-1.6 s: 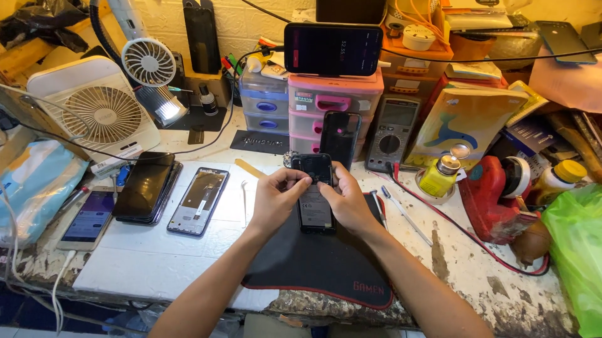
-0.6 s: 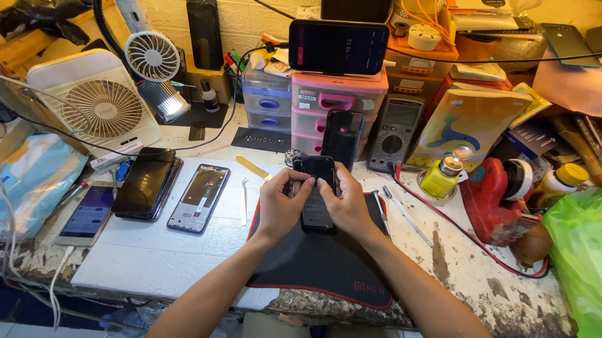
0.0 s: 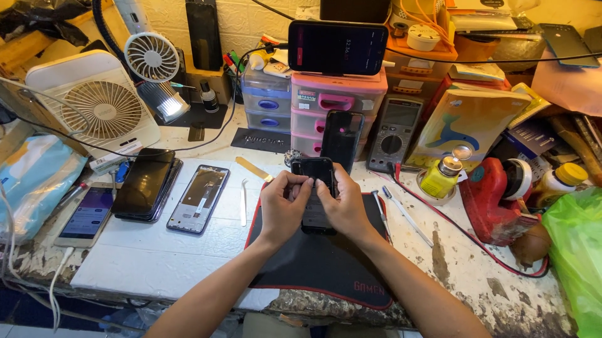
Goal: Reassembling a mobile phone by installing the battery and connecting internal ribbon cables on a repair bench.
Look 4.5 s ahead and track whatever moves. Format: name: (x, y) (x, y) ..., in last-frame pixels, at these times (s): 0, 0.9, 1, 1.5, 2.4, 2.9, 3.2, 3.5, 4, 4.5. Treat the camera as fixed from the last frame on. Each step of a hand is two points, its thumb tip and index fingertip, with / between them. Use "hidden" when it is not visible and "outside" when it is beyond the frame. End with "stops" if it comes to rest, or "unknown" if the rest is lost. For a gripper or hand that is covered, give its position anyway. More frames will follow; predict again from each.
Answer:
smartphone under repair: (314, 195) (315, 190) (315, 191) (290, 185) (286, 178) (288, 182) (287, 179) (281, 181) (279, 187) (295, 222)
blue phone back cover: (340, 139) (340, 139) (340, 139) (335, 148) (286, 177) (287, 183) (285, 180) (279, 181) (278, 187) (295, 223)
left hand: (308, 182)/(308, 182) (316, 186)/(308, 160) (318, 197)/(308, 161) (277, 166)/(284, 155) (267, 165)/(280, 150) (264, 164)/(275, 151) (254, 163)/(276, 154) (251, 161)/(280, 154) (241, 155)/(264, 158) (297, 170)/(299, 179)
right hand: (318, 181)/(312, 169) (319, 176)/(318, 163) (323, 172)/(328, 158) (342, 165)/(350, 155) (286, 203)/(288, 172) (293, 199)/(299, 165) (289, 205)/(294, 221) (277, 220)/(289, 239) (277, 224)/(293, 246) (315, 176)/(319, 204)

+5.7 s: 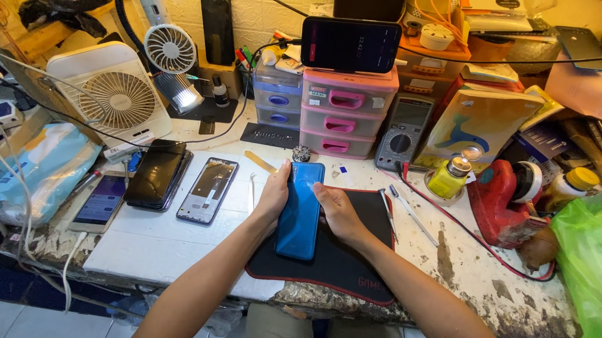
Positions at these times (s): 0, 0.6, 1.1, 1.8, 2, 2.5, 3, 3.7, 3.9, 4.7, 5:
smartphone under repair: (301, 210) (295, 195) (284, 190) (322, 153) (321, 149) (314, 178) (322, 189) (346, 185) (342, 188) (339, 193) (341, 192)
blue phone back cover: (301, 210) (295, 195) (284, 190) (322, 153) (321, 149) (314, 178) (322, 189) (346, 185) (342, 188) (340, 193) hidden
small SIM tray: hidden hidden hidden (276, 173) (276, 173) (276, 173) (276, 173) (303, 176) (305, 177) (312, 170) (308, 168)
left hand: (287, 157)/(291, 179) (271, 155)/(279, 175) (256, 151)/(267, 168) (309, 171)/(310, 203) (308, 172)/(311, 202) (299, 157)/(308, 187) (297, 169)/(317, 183) (301, 177)/(300, 175) (299, 177)/(299, 177) (309, 172)/(310, 160) (308, 172)/(307, 160)
right hand: (312, 183)/(323, 211) (307, 191)/(317, 219) (298, 205)/(312, 234) (329, 178)/(339, 205) (327, 179)/(336, 208) (333, 173)/(333, 205) (332, 174)/(326, 169) (357, 165)/(351, 159) (353, 167)/(347, 160) (333, 172)/(323, 172) (331, 174)/(320, 173)

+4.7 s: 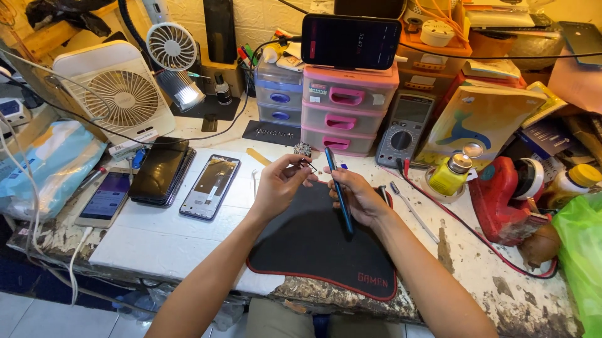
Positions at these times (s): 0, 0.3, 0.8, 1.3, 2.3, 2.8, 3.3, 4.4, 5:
smartphone under repair: (340, 191) (341, 190) (338, 193) (340, 195) (342, 197) (341, 195) (344, 198) (308, 161) (209, 178)
left hand: (309, 170)/(310, 159) (308, 170)/(307, 158) (300, 163)/(298, 149) (297, 163)/(300, 158) (306, 173)/(311, 177) (305, 171)/(315, 153) (304, 185)/(329, 162) (313, 185)/(304, 147) (224, 192)/(204, 181)
right hand: (333, 170)/(323, 170) (331, 172)/(320, 171) (341, 166)/(335, 159) (339, 168)/(331, 164) (342, 169)/(330, 170) (345, 171)/(332, 169) (349, 171)/(334, 167) (340, 171)/(328, 154) (365, 185)/(372, 188)

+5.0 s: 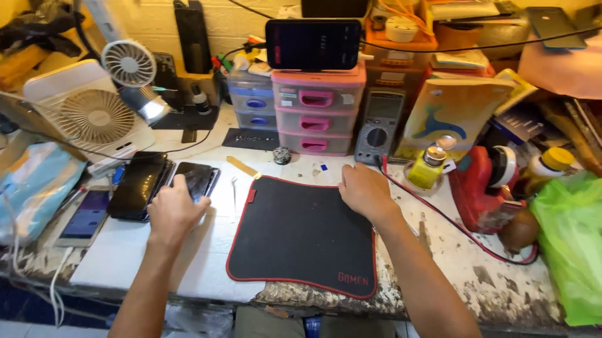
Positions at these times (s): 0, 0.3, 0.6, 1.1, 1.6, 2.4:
white toothbrush: (391, 202) (391, 199) (351, 168) (326, 166) stops
metal tweezers: (233, 195) (233, 195) (233, 195) (233, 195) (242, 186) (324, 156)
thin precision screwdriver: (361, 195) (361, 195) (361, 195) (361, 195) (353, 182) (326, 166)
left hand: (203, 200)/(183, 190) (204, 200)/(187, 192) (208, 196)/(194, 189) (199, 194)/(189, 188) (231, 203)/(227, 199) (308, 158)/(315, 153)
right hand: (342, 183)/(350, 185) (387, 197)/(386, 194) (354, 165)/(350, 171) (334, 168)/(337, 165) (368, 191)/(367, 191) (333, 180)/(330, 175)

